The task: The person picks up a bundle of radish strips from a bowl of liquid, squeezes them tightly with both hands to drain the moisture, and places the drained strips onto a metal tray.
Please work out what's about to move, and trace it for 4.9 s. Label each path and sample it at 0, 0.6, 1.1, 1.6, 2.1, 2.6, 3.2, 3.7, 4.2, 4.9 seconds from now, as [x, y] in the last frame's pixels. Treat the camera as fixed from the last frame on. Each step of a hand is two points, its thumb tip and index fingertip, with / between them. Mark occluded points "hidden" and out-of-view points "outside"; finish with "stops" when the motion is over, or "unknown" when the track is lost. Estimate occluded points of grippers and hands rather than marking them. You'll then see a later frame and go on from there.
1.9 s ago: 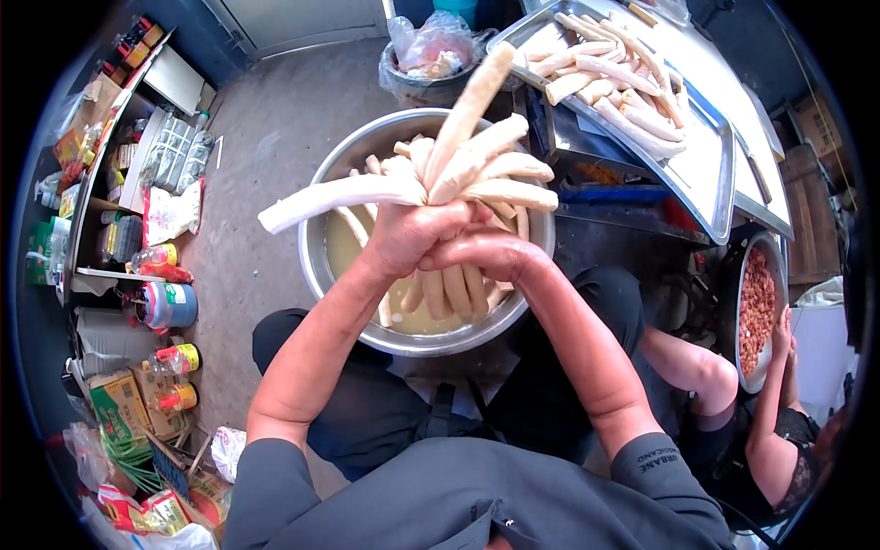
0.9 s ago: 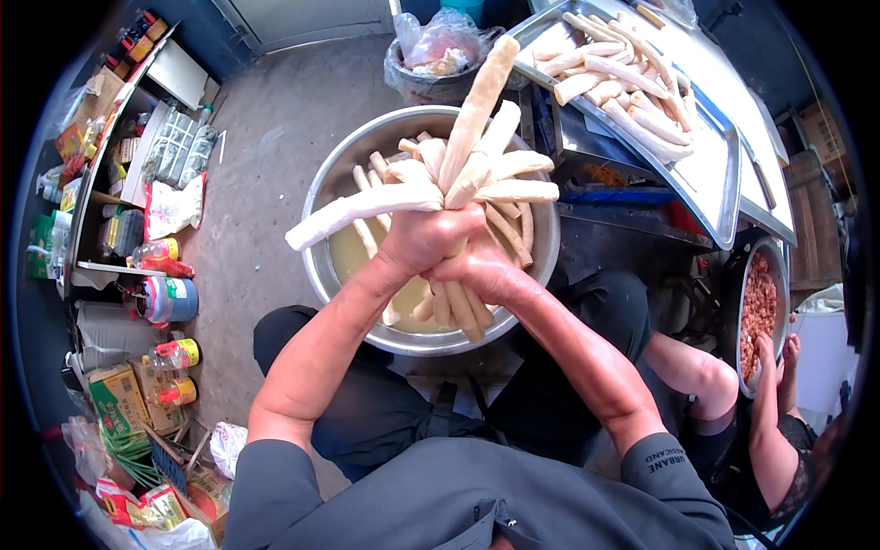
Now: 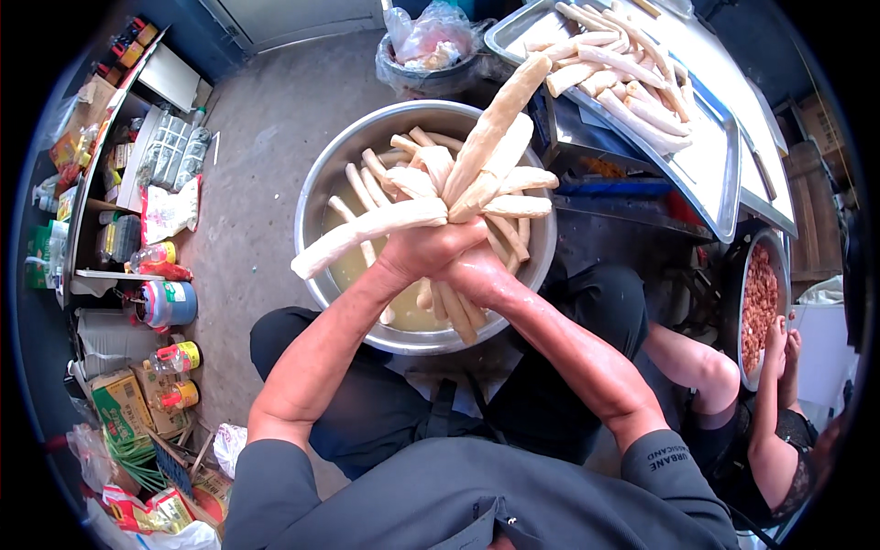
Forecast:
bundle of pale radish strips: [448, 214] [449, 216] [443, 196] [438, 198] [423, 188] [427, 194] [430, 205] stops
left hand: [478, 226]/[478, 212] [480, 228]/[481, 213] [485, 195]/[483, 174] [483, 205]/[482, 182] [448, 178]/[460, 188] [455, 190]/[459, 174] [464, 206]/[463, 188] [471, 214]/[469, 187] [472, 212]/[471, 192] [489, 212]/[482, 190]
right hand: [411, 248]/[419, 209] [409, 244]/[421, 206] [430, 250]/[427, 203] [426, 241]/[426, 197] [425, 251]/[405, 225] [418, 270]/[407, 230] [408, 259]/[411, 200] [403, 256]/[410, 200] [402, 250]/[409, 199] [430, 257]/[421, 201]

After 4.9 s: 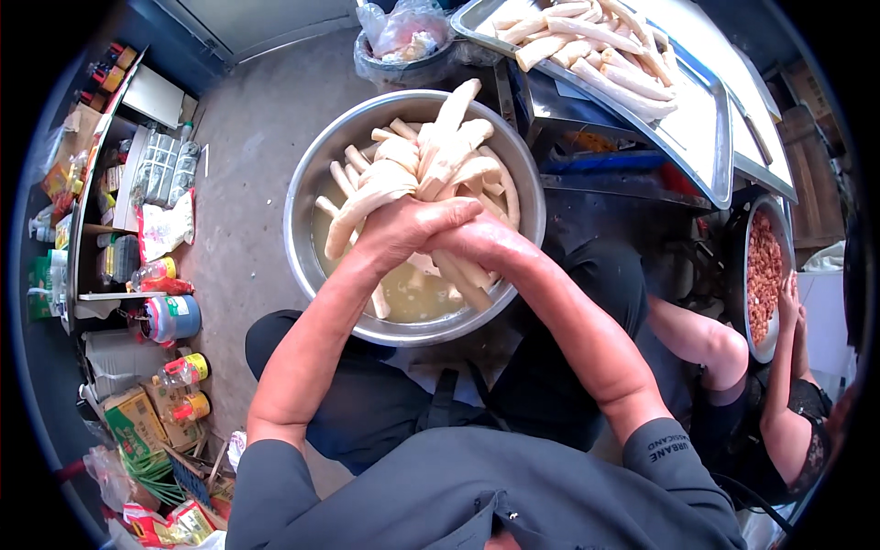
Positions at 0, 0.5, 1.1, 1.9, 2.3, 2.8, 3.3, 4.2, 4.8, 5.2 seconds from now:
bundle of pale radish strips: [415, 195] [393, 180] [403, 182] [411, 194] [390, 171] [389, 173] [397, 176] [416, 198] [394, 174] [385, 163]
left hand: [469, 195]/[462, 173] [415, 171]/[427, 162] [429, 182]/[433, 158] [445, 197]/[443, 182] [412, 164]/[413, 148] [416, 165]/[414, 150] [429, 169]/[424, 156] [449, 192]/[444, 188] [424, 168]/[417, 163] [407, 151]/[402, 141]
right hand: [414, 246]/[402, 190] [395, 240]/[376, 241] [404, 259]/[393, 237] [387, 248]/[390, 199] [391, 247]/[385, 231] [388, 255]/[390, 255] [404, 252]/[404, 247] [397, 239]/[401, 223] [396, 243]/[401, 217] [398, 248]/[390, 221]

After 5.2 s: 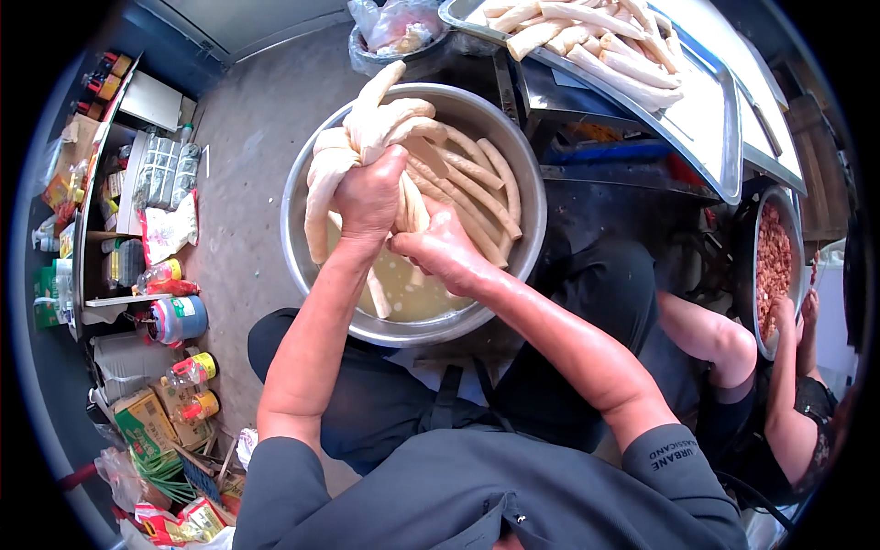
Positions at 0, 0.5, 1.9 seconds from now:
bundle of pale radish strips: [375, 162] [373, 165] [380, 181]
left hand: [398, 148]/[393, 139] [397, 153]/[393, 144] [404, 179]/[397, 156]

